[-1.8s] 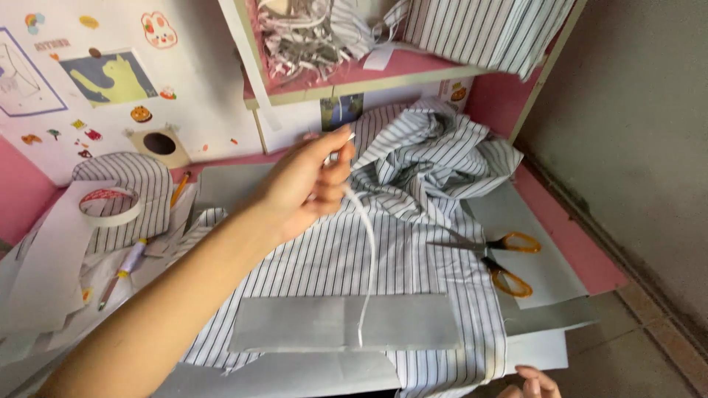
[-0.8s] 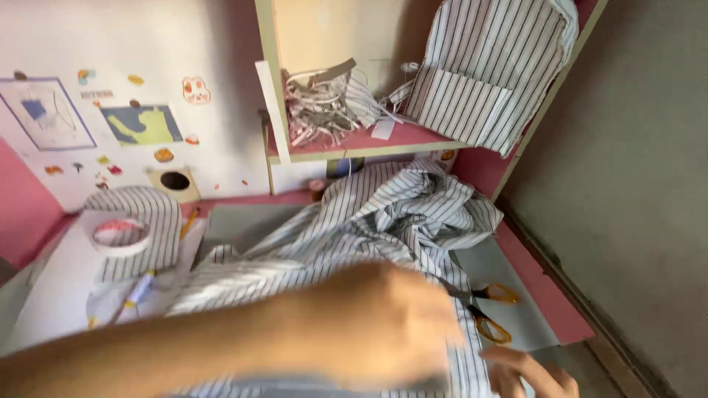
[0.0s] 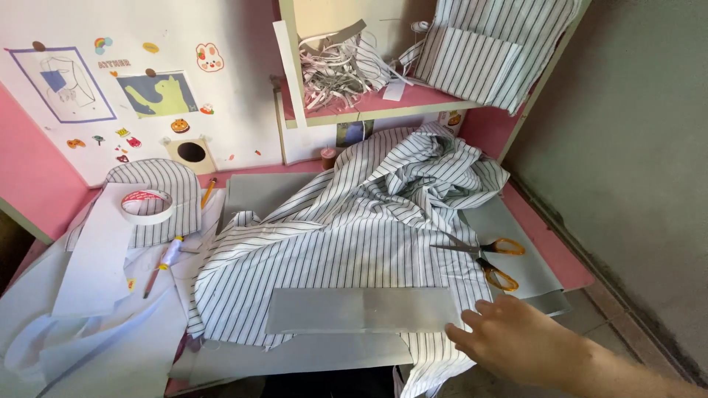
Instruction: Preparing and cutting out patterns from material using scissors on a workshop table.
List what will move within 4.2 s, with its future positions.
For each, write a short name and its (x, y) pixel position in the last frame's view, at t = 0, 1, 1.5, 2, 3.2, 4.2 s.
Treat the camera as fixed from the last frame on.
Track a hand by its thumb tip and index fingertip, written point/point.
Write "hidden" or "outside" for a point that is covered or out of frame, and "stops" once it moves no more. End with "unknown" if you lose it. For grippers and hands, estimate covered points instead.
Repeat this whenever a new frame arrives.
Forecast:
grey rectangular leather strip: (363, 311) (363, 311) (363, 311) (363, 311) (351, 317) (390, 280)
left hand: (410, 307)/(412, 310) (413, 250)/(406, 254) (517, 380)/(548, 376) outside (278, 341)/(303, 306) (390, 301)/(377, 296)

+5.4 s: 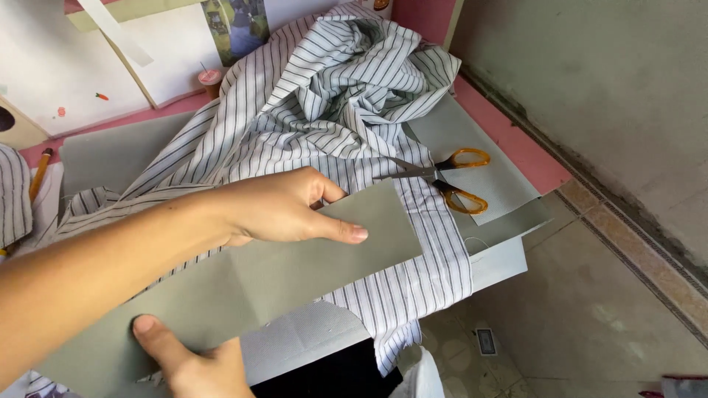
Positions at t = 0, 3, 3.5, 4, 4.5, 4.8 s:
grey rectangular leather strip: (246, 282) (273, 257) (273, 260) (268, 265) (265, 268) (232, 277)
left hand: (365, 237)/(333, 238) (359, 250)/(340, 236) (362, 254)/(341, 233) (370, 253)/(343, 226) (365, 248)/(319, 223) (274, 260)/(263, 236)

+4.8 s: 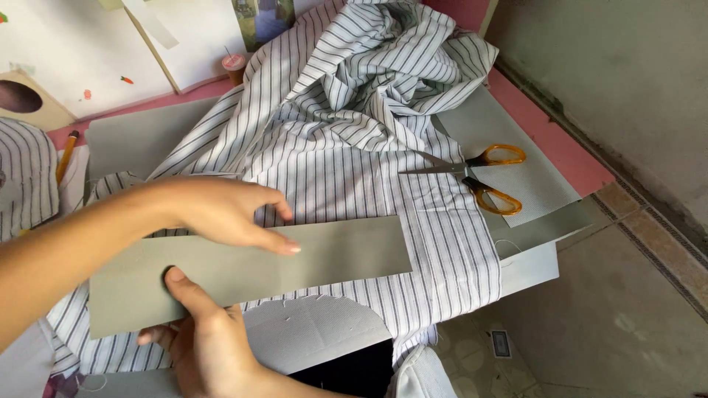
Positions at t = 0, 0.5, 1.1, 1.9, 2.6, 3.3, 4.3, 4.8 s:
grey rectangular leather strip: (252, 269) (256, 259) (273, 242) (275, 248) (269, 250) (278, 243) (306, 246) (120, 178)
left hand: (295, 252)/(283, 226) (179, 254)/(201, 228) (203, 220)/(204, 158) (193, 233)/(192, 181) (197, 236)/(192, 184) (191, 230)/(185, 167) (256, 199)/(156, 32) unknown
right hand: (171, 269)/(175, 256) (112, 367)/(79, 358) (434, 203)/(407, 184) (315, 291)/(353, 209) (290, 262)/(348, 199) (447, 227)/(419, 197) (435, 230)/(421, 209) (415, 242)/(394, 201)

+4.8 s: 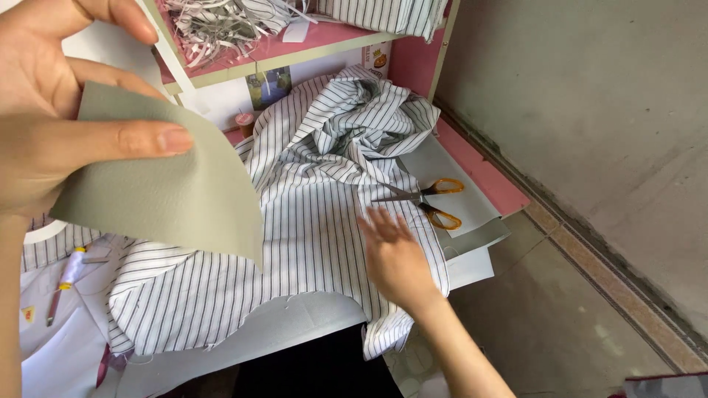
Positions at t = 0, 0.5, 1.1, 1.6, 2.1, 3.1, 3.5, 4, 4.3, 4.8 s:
grey rectangular leather strip: (216, 193) (229, 142) (275, 139) (248, 128) (241, 131) (206, 120) (243, 143) (257, 173) (289, 191) (274, 254)
large white striped fabric: (315, 199) (320, 186) (314, 177) stops
left hand: (184, 145)/(145, 47) (197, 80)/outside (242, 92)/(229, 38) (226, 87)/(210, 30) (215, 77)/(213, 24) (184, 63)/(176, 47) (233, 95)/(209, 21) (202, 106)/(197, 40) (232, 161)/(236, 111) (204, 250)/(214, 221)
right hand: (372, 247)/(356, 219) (213, 340)/(195, 308) (389, 229)/(392, 198) (305, 251)/(300, 218) (294, 237)/(285, 218) (242, 354)/(211, 336) (314, 187)/(296, 201) (363, 224)/(354, 206) (398, 217)/(392, 202) (370, 241)/(361, 228)

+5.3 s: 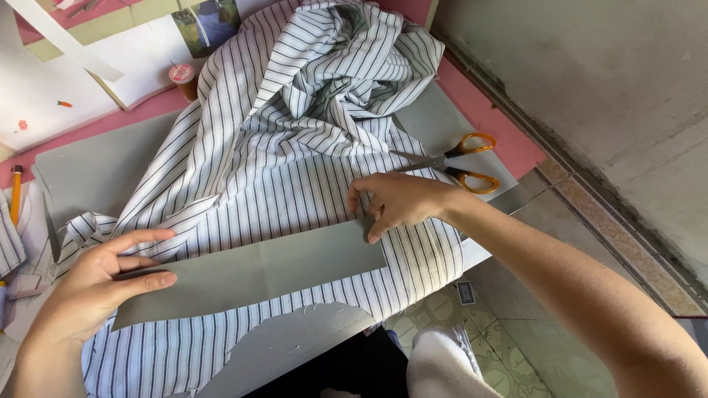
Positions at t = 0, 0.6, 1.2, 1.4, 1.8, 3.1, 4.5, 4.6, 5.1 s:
grey rectangular leather strip: (257, 272) (258, 273) (258, 270) (258, 270) (258, 271) (260, 269) (281, 270) (282, 269) (250, 275)
left hand: (173, 281)/(174, 237) (174, 281)/(177, 236) (176, 281)/(177, 236) (175, 280)/(177, 236) (174, 282)/(177, 237) (190, 278)/(189, 261) (360, 226)/(356, 227) (359, 226)/(356, 226) (325, 212)/(342, 210)
right hand: (371, 244)/(358, 218) (373, 252)/(359, 222) (372, 255)/(360, 223) (374, 257)/(360, 224) (377, 265)/(357, 227) (398, 249)/(388, 225) (399, 253)/(384, 221) (400, 254)/(385, 222) (333, 284)/(352, 218)

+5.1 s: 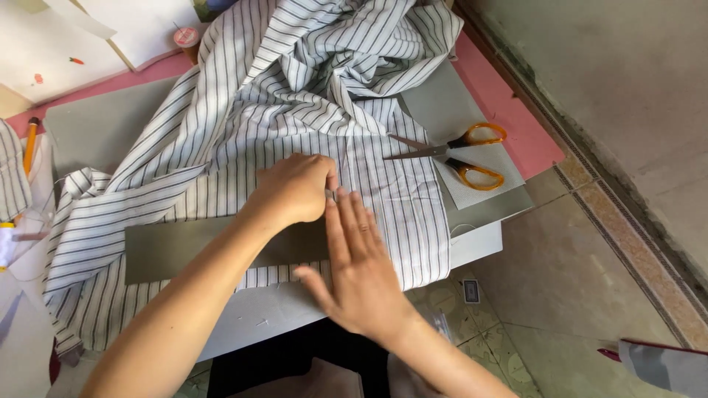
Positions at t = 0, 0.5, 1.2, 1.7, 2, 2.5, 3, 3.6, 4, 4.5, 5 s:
large white striped fabric: (293, 142) (293, 142) (293, 142) (293, 142) (293, 142) (276, 153) (276, 150) (300, 144) (300, 145) (301, 143) (274, 145)
left hand: (310, 195)/(329, 194) (323, 240)/(331, 202) (127, 219)/(137, 185) (223, 262)/(231, 213) (221, 264)/(208, 209) (45, 250)/(99, 205) (71, 243)/(81, 213) (126, 199)/(103, 207) (112, 209)/(101, 179) (119, 205)/(96, 178) (69, 248)/(22, 285)
right hand: (300, 268)/(331, 204) (281, 288)/(322, 215) (278, 274)/(308, 218) (238, 254)/(241, 199) (226, 250)/(227, 199) (225, 252)/(227, 201) (224, 252)/(226, 200) (113, 274)/(107, 217) (107, 286)/(113, 214) (109, 281)/(95, 229) (111, 277)/(95, 225)

